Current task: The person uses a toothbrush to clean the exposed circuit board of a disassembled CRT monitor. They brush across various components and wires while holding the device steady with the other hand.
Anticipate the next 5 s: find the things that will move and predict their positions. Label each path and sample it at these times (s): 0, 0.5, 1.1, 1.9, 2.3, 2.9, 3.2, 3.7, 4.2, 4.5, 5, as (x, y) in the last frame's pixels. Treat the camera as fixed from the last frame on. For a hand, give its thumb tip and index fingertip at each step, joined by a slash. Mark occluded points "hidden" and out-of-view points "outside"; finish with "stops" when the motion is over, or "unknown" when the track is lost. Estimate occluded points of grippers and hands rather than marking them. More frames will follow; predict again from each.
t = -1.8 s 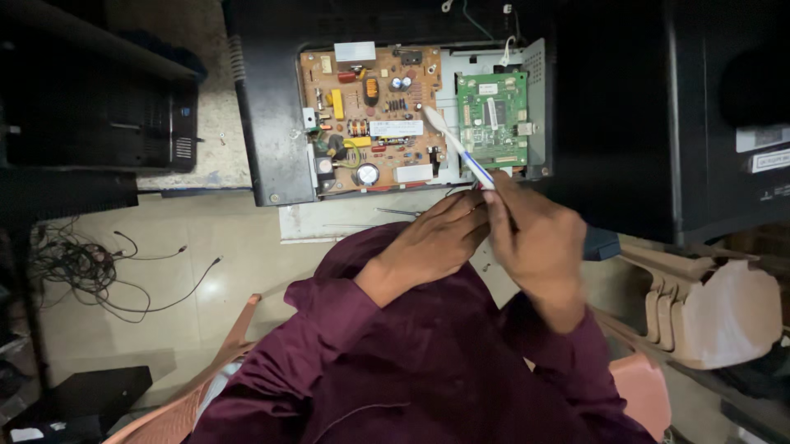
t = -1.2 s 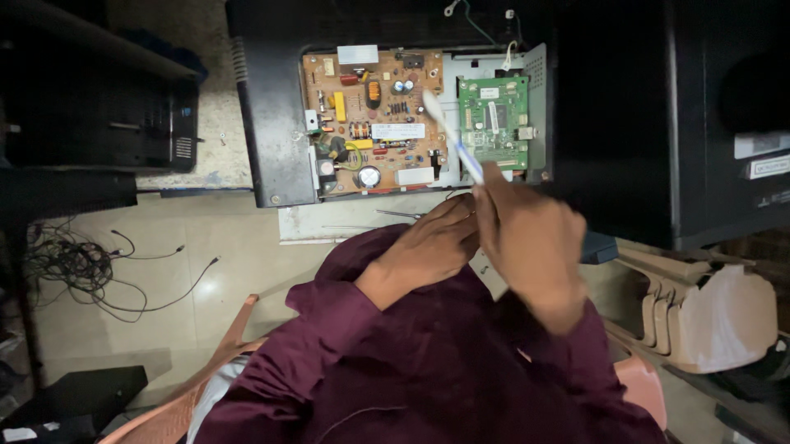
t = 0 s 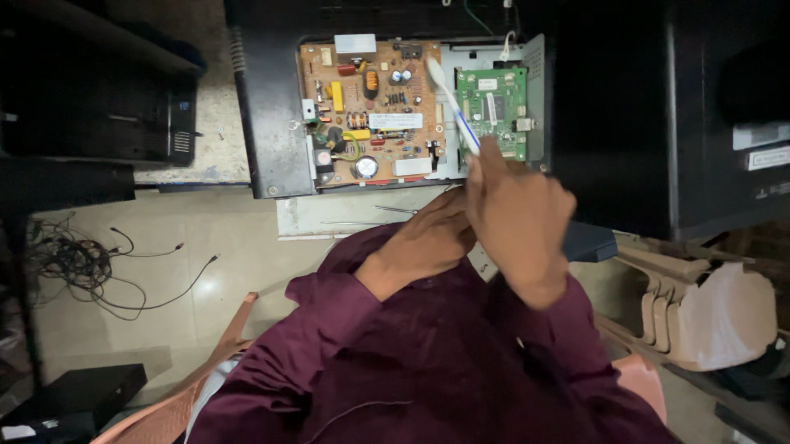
white and blue toothbrush: (458, 115) (454, 109) (459, 82) (453, 87) (456, 101) (450, 105) (457, 101) (437, 101) (398, 124) stops
left hand: (464, 245)/(471, 234) (469, 239)/(486, 217) (472, 238)/(488, 218) (475, 238)/(489, 220) (481, 234)/(490, 219) (483, 233)/(494, 217) (484, 231)/(493, 215) (479, 236)/(489, 226) (490, 236)/(503, 218) (493, 238)/(504, 214) (470, 240)/(486, 229)
right hand: (476, 165)/(485, 145) (483, 150)/(485, 122) (484, 85)/(493, 82) (482, 84)/(509, 78) (482, 97)/(500, 87) (476, 101)/(488, 87) (479, 103)/(488, 96) (464, 102)/(488, 93) (444, 164)/(426, 123) (446, 168)/(423, 119) (461, 147)/(419, 98)

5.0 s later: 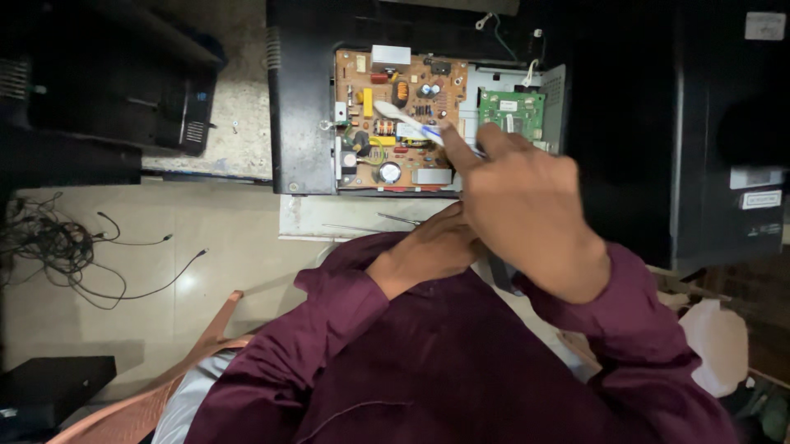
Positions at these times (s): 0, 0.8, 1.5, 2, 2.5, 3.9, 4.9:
white and blue toothbrush: (428, 131) (411, 99) (461, 61) (443, 74) (446, 90) (441, 52) (434, 62)
right hand: (480, 160)/(447, 110) (452, 127)/(466, 132) (500, 98)/(507, 95) (477, 98)/(484, 97) (481, 101)/(488, 96) (478, 54)/(490, 48) (465, 59)/(478, 63)

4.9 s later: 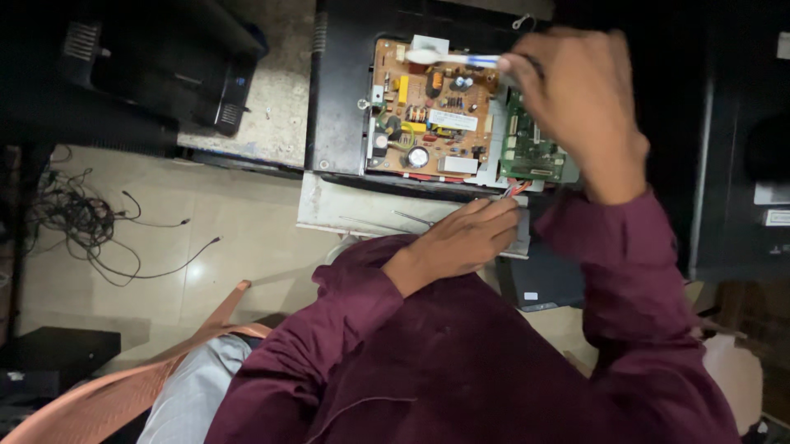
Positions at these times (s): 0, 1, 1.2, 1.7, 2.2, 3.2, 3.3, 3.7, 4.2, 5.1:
white and blue toothbrush: (474, 60) (426, 118) (416, 105) (402, 83) (405, 94) (401, 120) (396, 121) (404, 93) (432, 215) (470, 222)
left hand: (491, 251)/(505, 239) (499, 241)/(514, 229) (499, 242)/(515, 229) (500, 236)/(517, 221) (501, 237)/(518, 221) (498, 243)/(517, 223) (498, 242)/(518, 222) (499, 242)/(520, 221) (499, 252)/(507, 239) (494, 252)/(506, 241)
right hand: (504, 59)/(516, 65) (437, 142)/(468, 147) (451, 152)/(453, 108) (424, 137)/(423, 78) (420, 145)/(421, 89) (419, 166)/(423, 134) (426, 176)/(419, 129) (421, 149)/(426, 97) (463, 257)/(459, 213) (490, 269)/(478, 228)

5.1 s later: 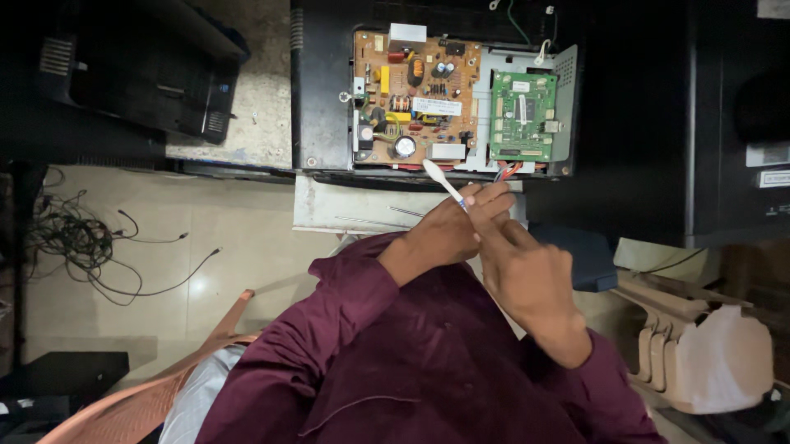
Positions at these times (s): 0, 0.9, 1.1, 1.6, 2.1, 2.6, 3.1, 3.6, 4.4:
white and blue toothbrush: (463, 202) (435, 213) (461, 243) (506, 145) (484, 140) (466, 140) (448, 133) (492, 137) (433, 143)
left hand: (490, 232)/(501, 220) (490, 234)/(501, 218) (493, 242)/(495, 221) (496, 227)/(503, 216) (492, 223)/(499, 215) (502, 215)/(503, 212) (497, 213)/(494, 212) (491, 219)/(494, 213) (490, 232)/(496, 228)
right hand: (486, 248)/(471, 207) (445, 263)/(445, 221) (506, 292)/(493, 261) (532, 153)/(548, 144) (505, 144)/(519, 135) (492, 143)/(514, 137) (478, 124)/(483, 128) (504, 140)/(520, 132) (446, 166)/(458, 140)

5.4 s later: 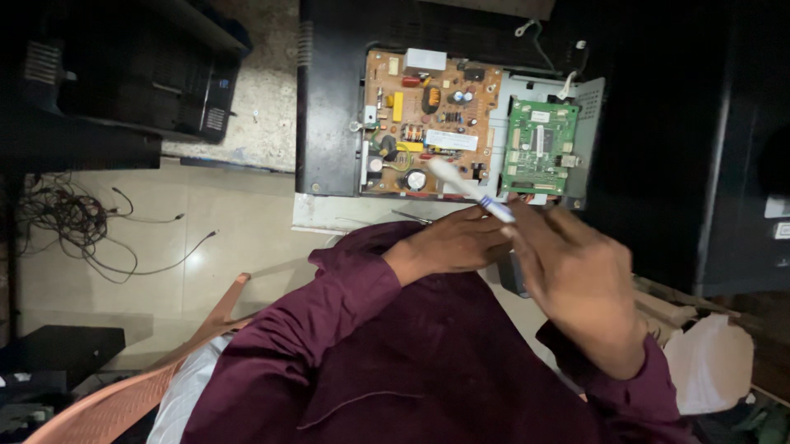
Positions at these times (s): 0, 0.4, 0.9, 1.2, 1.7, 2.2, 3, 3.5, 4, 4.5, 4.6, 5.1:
white and blue toothbrush: (488, 202) (524, 187) (469, 165) (543, 171) (520, 154) (516, 190) (505, 116) (506, 110) (488, 113) (476, 89) (467, 84) (460, 88)
right hand: (504, 235)/(509, 206) (550, 203)/(555, 182) (499, 176)/(499, 162) (579, 189)/(581, 178) (540, 177)/(547, 176) (530, 204)/(536, 198) (503, 138)/(515, 160) (502, 133)/(515, 153) (507, 137)/(514, 138) (500, 101)/(512, 100) (504, 97)/(515, 93) (488, 97)/(496, 90)

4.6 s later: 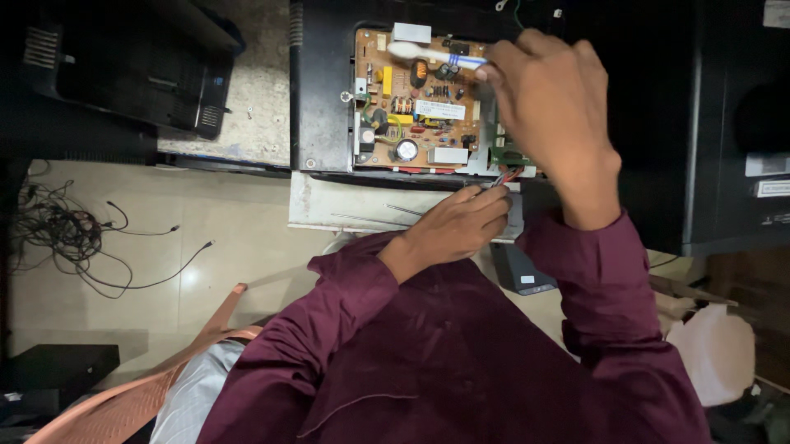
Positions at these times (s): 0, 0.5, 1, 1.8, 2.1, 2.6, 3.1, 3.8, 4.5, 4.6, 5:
white and blue toothbrush: (456, 59) (449, 63) (445, 86) (431, 66) (428, 88) (422, 84) (414, 79) hidden hidden hidden (422, 58)
left hand: (492, 231)/(498, 222) (492, 232)/(496, 225) (491, 231)/(497, 224) (489, 231)/(499, 221) (491, 232)/(510, 216) (487, 233)/(503, 218) (483, 233)/(496, 219) (476, 232)/(494, 217) (484, 228)/(498, 215) (474, 230)/(494, 214) (477, 232)/(491, 220)
right hand: (491, 69)/(501, 67) (476, 70)/(483, 65) (468, 90)/(471, 85) (471, 83)/(490, 82) (473, 110)/(474, 95) (429, 117)/(429, 114) (430, 73)/(422, 47) (405, 57)/(408, 48) (385, 62)/(384, 66) (352, 51)/(359, 47) (448, 44)/(451, 17)

